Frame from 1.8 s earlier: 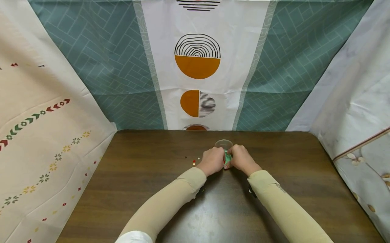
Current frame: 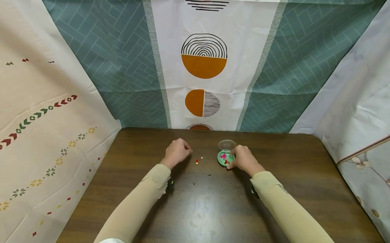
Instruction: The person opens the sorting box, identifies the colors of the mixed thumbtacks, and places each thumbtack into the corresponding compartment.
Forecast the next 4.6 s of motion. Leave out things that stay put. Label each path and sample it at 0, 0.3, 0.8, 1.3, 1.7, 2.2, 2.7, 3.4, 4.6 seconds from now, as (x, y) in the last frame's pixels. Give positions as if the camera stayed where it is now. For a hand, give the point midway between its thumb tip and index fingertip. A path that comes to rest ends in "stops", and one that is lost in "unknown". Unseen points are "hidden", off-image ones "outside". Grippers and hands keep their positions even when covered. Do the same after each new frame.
red thumbtack: (197, 161) (197, 161) (197, 160) (196, 159) (195, 151) (203, 151) (212, 151) (221, 154) hidden
left hand: (190, 152) (193, 157) (197, 161) (195, 160) (193, 153) (201, 152) (210, 152) (221, 156) (223, 164)

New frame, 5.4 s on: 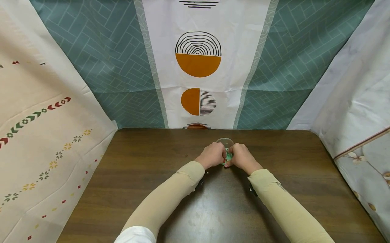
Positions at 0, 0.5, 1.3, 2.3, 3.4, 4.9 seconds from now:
yellow thumbtack: hidden hidden hidden (194, 162) (200, 157) (214, 152)
left hand: (222, 160) (218, 152) (195, 154) (192, 164) (198, 157) (212, 153)

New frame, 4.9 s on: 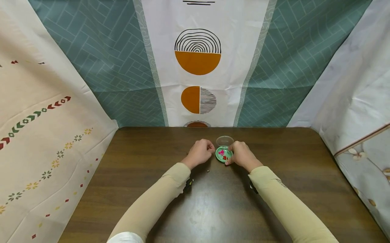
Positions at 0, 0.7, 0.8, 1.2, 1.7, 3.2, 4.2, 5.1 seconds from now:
yellow thumbtack: (214, 151) hidden hidden hidden hidden (221, 158) stops
dark thumbtack: hidden (187, 153) (187, 153) (187, 153) (187, 153) (186, 154) (192, 151) (228, 152)
left hand: (212, 151) (221, 155) (221, 156) (220, 158) (220, 152) (186, 153) (190, 151) (227, 153)

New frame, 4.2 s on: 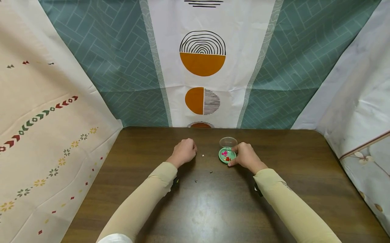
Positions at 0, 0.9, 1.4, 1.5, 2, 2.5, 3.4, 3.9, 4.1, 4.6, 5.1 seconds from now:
dark thumbtack: (196, 151) (231, 153) hidden hidden hidden hidden hidden hidden hidden hidden hidden
black thumbtack: (196, 181) (196, 181) (196, 181) (196, 181) (196, 181) (196, 181) (196, 181) (196, 181) (197, 178) (200, 173) (206, 163)
left hand: (193, 151) (230, 154) (229, 156) (229, 156) (228, 152) (206, 141) (193, 169) (195, 182) (194, 182) (197, 174) (203, 163)

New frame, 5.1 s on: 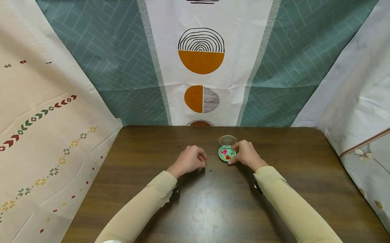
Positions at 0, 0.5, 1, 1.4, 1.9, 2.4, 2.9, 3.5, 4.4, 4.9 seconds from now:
black thumbtack: (205, 161) (205, 162) (205, 162) (205, 163) (206, 163) (206, 163) (220, 150) (230, 152) stops
left hand: (203, 162) (211, 153) (204, 160) (202, 160) (203, 165) (203, 165) (220, 152) (226, 151) (220, 148) (195, 145)

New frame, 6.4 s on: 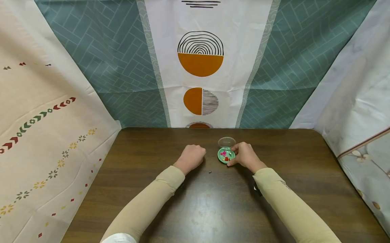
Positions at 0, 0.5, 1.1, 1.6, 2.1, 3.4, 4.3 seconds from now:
white thumbtack: (204, 155) (203, 153) (212, 151) (224, 149) (228, 150) (230, 151) hidden
left hand: (198, 156) (195, 156) (211, 152) (223, 150) (228, 151) (228, 150) (209, 173)

